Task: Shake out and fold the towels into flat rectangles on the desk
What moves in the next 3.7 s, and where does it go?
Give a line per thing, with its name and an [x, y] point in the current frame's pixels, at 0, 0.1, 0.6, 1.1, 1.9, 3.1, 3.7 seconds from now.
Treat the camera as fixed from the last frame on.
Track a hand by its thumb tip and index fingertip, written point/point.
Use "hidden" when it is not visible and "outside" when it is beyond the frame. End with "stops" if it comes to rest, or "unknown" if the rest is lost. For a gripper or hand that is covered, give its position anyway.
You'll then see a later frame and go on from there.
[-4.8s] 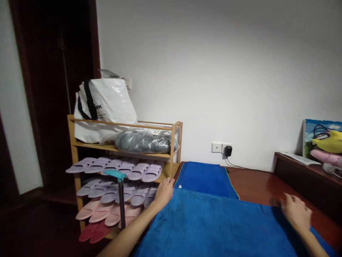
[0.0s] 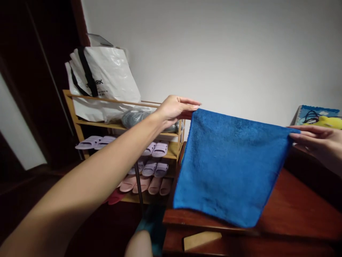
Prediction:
stained blue towel: [231, 164] [227, 162] [221, 146] [218, 157] [221, 148] [225, 193] [209, 188]
left hand: [199, 109]/[201, 106] [194, 111]/[195, 108] [191, 123]/[193, 119] [190, 123]/[188, 127] [190, 113]/[189, 117] [184, 136]/[188, 132] [193, 153]/[191, 150]
right hand: [287, 134]/[285, 128] [280, 132]/[278, 127] [263, 126]/[262, 125] [258, 126]/[259, 130] [271, 121]/[270, 126] [270, 142]/[273, 139] [225, 157]/[228, 154]

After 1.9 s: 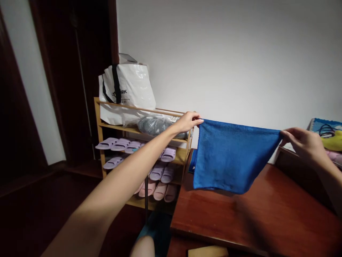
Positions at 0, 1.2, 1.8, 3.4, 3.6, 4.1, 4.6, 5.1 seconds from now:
stained blue towel: [231, 156] [235, 200] [216, 197] [224, 230] [228, 223] [236, 207] [234, 194] [222, 191]
left hand: [204, 122]/[202, 125] [198, 142]/[201, 139] [201, 160]/[199, 157] [199, 201]/[189, 192] [197, 198]/[186, 188] [200, 152]/[194, 152] [206, 141]/[201, 142] [206, 148]/[203, 150]
right hand: [280, 133]/[280, 138] [280, 153]/[283, 151] [233, 166]/[236, 164] [259, 213]/[258, 214] [272, 206]/[275, 212] [308, 187]/[306, 178] [279, 161]/[280, 166] [244, 159]/[245, 164]

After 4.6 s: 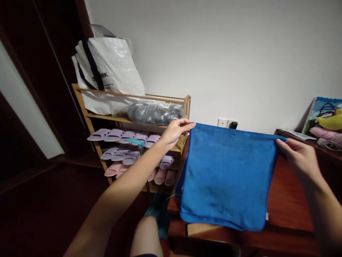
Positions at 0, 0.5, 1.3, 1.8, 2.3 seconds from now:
stained blue towel: [227, 178] [217, 175] [217, 184] [213, 167] [208, 150]
stack of green-edged blue towels: [181, 182] [181, 182] [187, 167] [187, 161] [188, 146]
left hand: [197, 126]/[192, 127] [201, 133]/[198, 135] [218, 183]/[220, 171] [203, 184]/[208, 173] [200, 162]/[203, 154]
right hand: [276, 143]/[276, 148] [239, 142]/[240, 148] [226, 169]/[226, 161] [225, 175]/[221, 167] [218, 157]/[217, 151]

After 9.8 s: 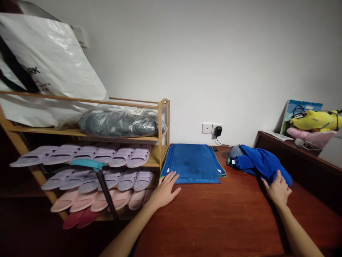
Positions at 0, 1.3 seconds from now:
right hand: [264, 177]/[280, 171] [281, 161]/[283, 160]

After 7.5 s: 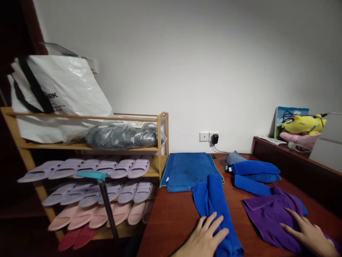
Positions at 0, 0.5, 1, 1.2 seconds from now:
purple towel: [274, 216] [270, 159] [255, 174] [255, 174]
left hand: outside/[230, 233] outside/[231, 236] [220, 242]/[218, 219] [214, 237]/[210, 239]
right hand: [288, 227]/[283, 214] [268, 154]/[280, 141] [223, 241]/[215, 215] [229, 250]/[220, 233]

